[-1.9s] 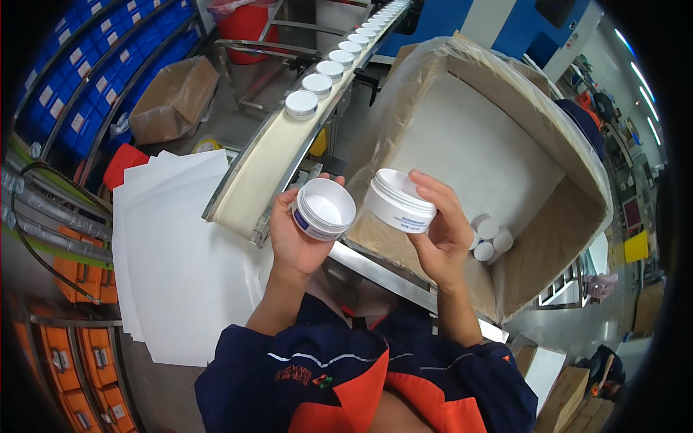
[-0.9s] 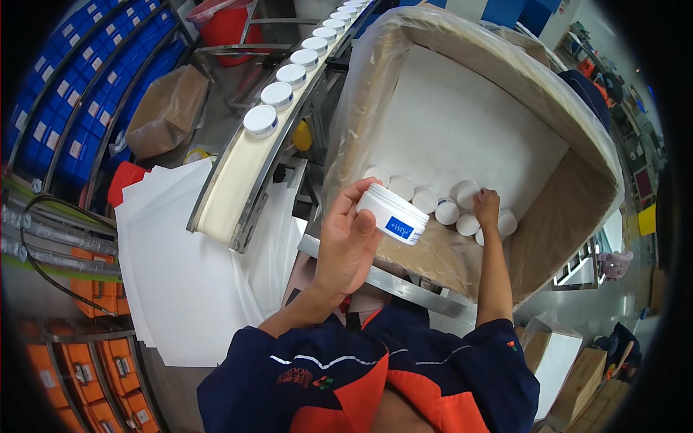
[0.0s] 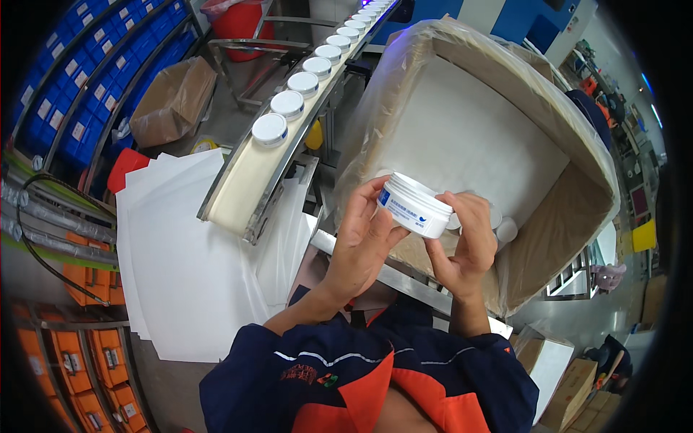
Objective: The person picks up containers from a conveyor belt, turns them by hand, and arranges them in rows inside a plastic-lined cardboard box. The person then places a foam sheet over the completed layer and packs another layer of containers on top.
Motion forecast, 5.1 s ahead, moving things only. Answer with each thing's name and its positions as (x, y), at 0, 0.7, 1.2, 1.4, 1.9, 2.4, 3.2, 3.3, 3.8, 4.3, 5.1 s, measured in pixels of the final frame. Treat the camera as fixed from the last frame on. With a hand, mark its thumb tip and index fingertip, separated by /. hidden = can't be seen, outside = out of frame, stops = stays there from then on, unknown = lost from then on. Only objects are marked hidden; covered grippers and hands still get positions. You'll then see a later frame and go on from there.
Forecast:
white plastic jar: (415, 205) (406, 207) (457, 165) (458, 174) (477, 200) (472, 179) (452, 190) (450, 190) (428, 175) (451, 190) (451, 190)
white plastic jar: (270, 129) (270, 129) (270, 129) (263, 146) (312, 141) (401, 140) (411, 163) stops
white plastic jar: (287, 104) (287, 104) (287, 104) (287, 104) (282, 126) (474, 119) (433, 166) (431, 167) (408, 162) (426, 175) (426, 175)
white plastic jar: (303, 83) (303, 83) (303, 83) (303, 83) (303, 83) (303, 83) (303, 83) (303, 83) (303, 83) (344, 148) (388, 230)
white plastic jar: (317, 67) (317, 67) (317, 67) (317, 67) (317, 67) (317, 67) (317, 67) (317, 67) (317, 67) (273, 124) (436, 178)
left hand: (380, 209)/(389, 178) (357, 193)/(405, 185) (279, 136)/(235, 111) (276, 150)/(243, 128) (266, 145)/(236, 130) (383, 187)/(324, 122) (420, 179)/(427, 157) (419, 178)/(425, 157) (408, 169)/(401, 152) (281, 129)/(247, 117) (389, 210)/(388, 197)
right hand: (428, 233)/(444, 198) (424, 236)/(440, 204) (461, 174)/(470, 161) (464, 198)/(477, 173) (476, 231)/(491, 199) (472, 201)/(484, 177) (454, 199)/(460, 184) (453, 198)/(460, 183) (426, 187)/(431, 169) (391, 240)/(396, 243) (432, 185)/(451, 167)

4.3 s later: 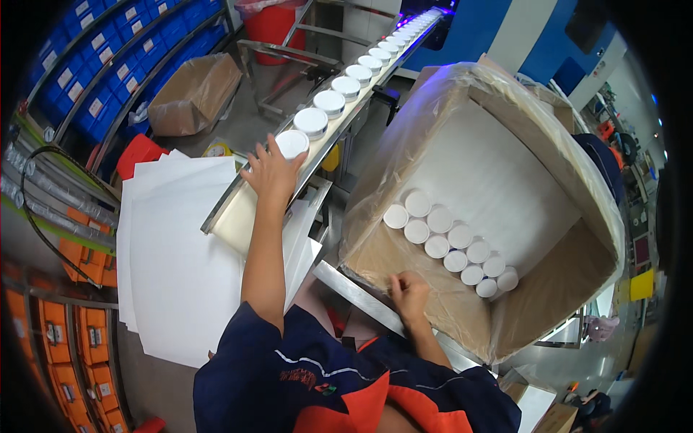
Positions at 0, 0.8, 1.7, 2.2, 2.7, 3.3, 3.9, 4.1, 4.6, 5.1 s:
white plastic jar: (361, 203) (392, 276) (398, 226) (407, 263) (391, 279) (388, 279) (400, 261) (404, 260) (463, 232) (494, 230)
white plastic jar: (291, 145) (447, 224) (425, 178) stops
white plastic jar: (311, 121) (311, 121) (311, 121) (311, 121) (311, 121) (311, 121) (311, 121) (292, 137) (234, 194) (452, 184)
white plastic jar: (329, 103) (329, 103) (329, 103) (329, 103) (329, 103) (329, 103) (329, 103) (329, 103) (242, 166) (475, 209)
left hand: (299, 150)/(266, 132) (397, 253)/(397, 237) (362, 215)/(380, 204) (360, 252)/(382, 227) (388, 305)/(360, 238) (341, 279)/(366, 240) (317, 195)/(267, 163) (294, 180)/(260, 153) (261, 188)/(224, 164) (463, 218)/(481, 190)
right hand: (393, 277)/(397, 281) (443, 230)/(465, 214) (434, 210)/(444, 173) (416, 276)/(432, 245) (411, 290)/(425, 260) (399, 295)/(430, 270) (411, 282)/(430, 257) (419, 281)/(434, 254) (469, 250)/(490, 228) (497, 236)/(504, 230)

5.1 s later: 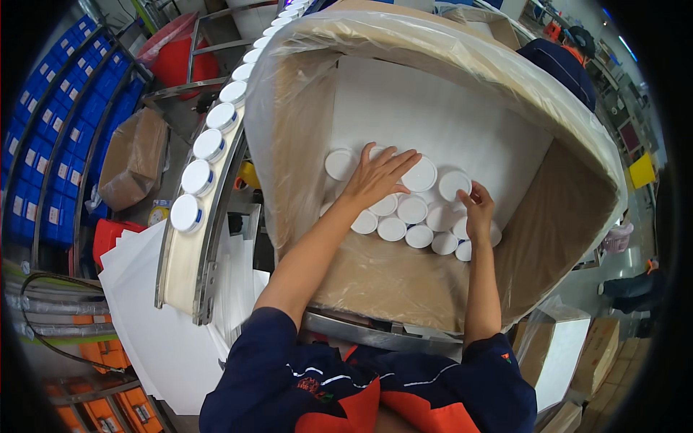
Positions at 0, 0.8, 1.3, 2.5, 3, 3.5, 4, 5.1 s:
white plastic jar: (455, 185) (447, 188) stops
white plastic jar: (186, 212) (186, 212) (186, 212) (488, 186) (469, 197) stops
white plastic jar: (197, 178) (197, 178) (197, 178) (509, 196) (493, 207) stops
white plastic jar: (209, 145) (209, 145) (209, 145) (209, 145) (209, 145) (209, 145) (189, 237) (493, 182)
white plastic jar: (222, 117) (222, 117) (222, 117) (222, 117) (222, 117) (222, 117) (195, 199) (517, 194)
left hand: (406, 190)/(415, 152) (347, 271)/(340, 248) (342, 287)/(341, 270) (335, 286)/(333, 283) (333, 286)/(331, 282) (340, 287)/(339, 282) (346, 294)/(345, 289) (330, 286)/(327, 283)
right hand: (460, 192)/(467, 181) (423, 187)/(431, 162) (201, 278)/(168, 233) (472, 198)/(505, 186) (461, 212)/(494, 191) (200, 251)/(167, 208) (210, 255)/(191, 217) (498, 206)/(514, 206)

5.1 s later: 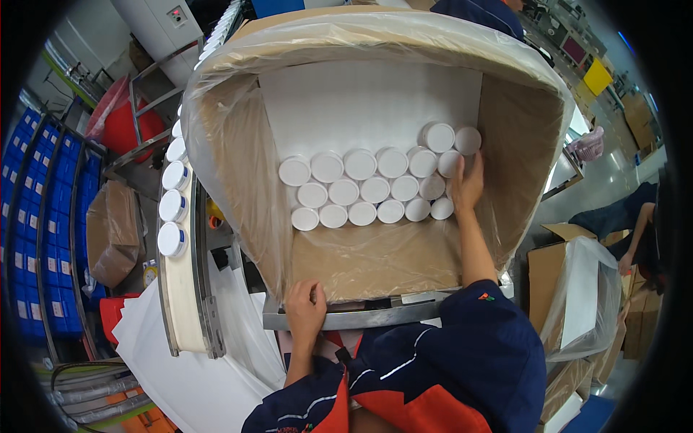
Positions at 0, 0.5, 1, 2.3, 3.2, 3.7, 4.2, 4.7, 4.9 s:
white plastic jar: (171, 238) (171, 238) (171, 238) (380, 124) (378, 137) stops
white plastic jar: (172, 206) (172, 206) (172, 206) (412, 128) (407, 139) stops
white plastic jar: (175, 176) (175, 176) (175, 176) (175, 176) (175, 176) (177, 270) (184, 316) (315, 130) (312, 144)
white plastic jar: (179, 149) (179, 149) (179, 149) (179, 149) (179, 149) (170, 239) (173, 255) (347, 125) (345, 139)
right hand: (454, 158)/(470, 152) (447, 184)/(453, 184) (232, 299)/(208, 274) (363, 143)/(399, 118) (204, 298)/(173, 278) (198, 281)/(171, 248) (214, 328)/(173, 280) (304, 150)/(330, 120) (300, 159)/(329, 123)

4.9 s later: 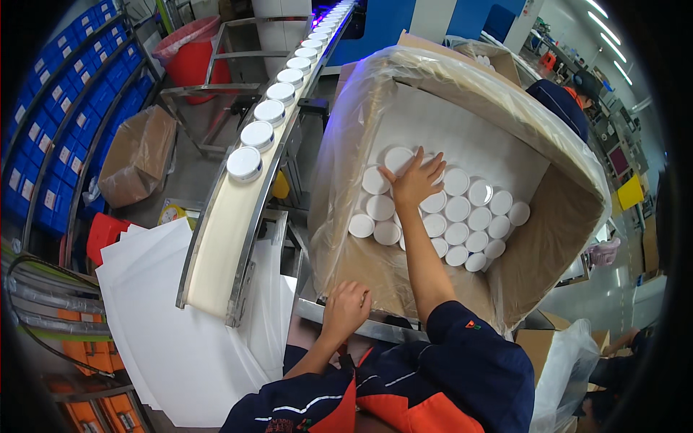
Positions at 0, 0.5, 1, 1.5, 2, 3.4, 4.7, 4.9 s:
white plastic jar: (244, 163) (244, 163) (244, 163) (223, 215) (262, 265) (394, 129) stops
white plastic jar: (257, 135) (257, 135) (257, 135) (236, 179) (299, 200) (425, 138) stops
white plastic jar: (270, 111) (270, 111) (270, 111) (270, 111) (270, 111) (270, 111) (275, 275) (445, 152)
white plastic jar: (280, 93) (280, 93) (280, 93) (280, 93) (280, 93) (280, 93) (288, 210) (476, 152)
right hand: (382, 170)/(422, 150) (387, 125)/(390, 103) (266, 231)/(253, 224) (237, 236)/(222, 188) (275, 294)/(270, 225) (449, 122)/(449, 102) (291, 298)/(267, 238) (428, 172)/(462, 142)

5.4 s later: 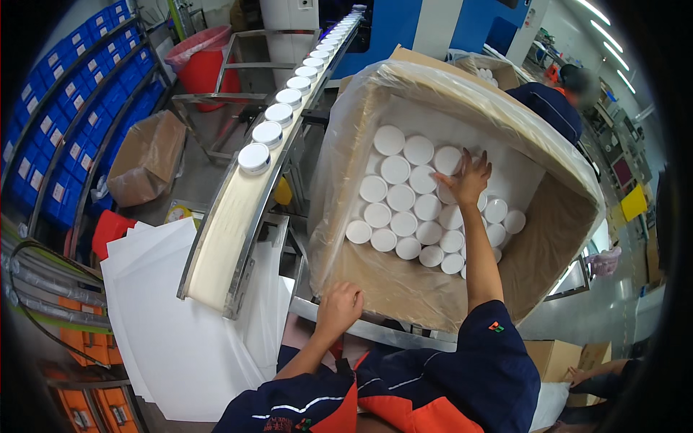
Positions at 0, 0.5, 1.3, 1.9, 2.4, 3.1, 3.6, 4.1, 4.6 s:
white plastic jar: (253, 158) (253, 158) (235, 192) (308, 289) (408, 322) (439, 320) (451, 306) (463, 205) (504, 176)
white plastic jar: (266, 134) (266, 134) (255, 162) (372, 217) (477, 265) (487, 261) (502, 258) (502, 195) (525, 186)
right hand: (437, 175)/(466, 149) (357, 191)/(351, 183) (242, 212)/(241, 165) (307, 299)/(344, 241) (395, 288)/(447, 290) (387, 327)/(485, 271) (399, 309)/(490, 268) (440, 225)/(487, 196) (494, 178)/(520, 171)

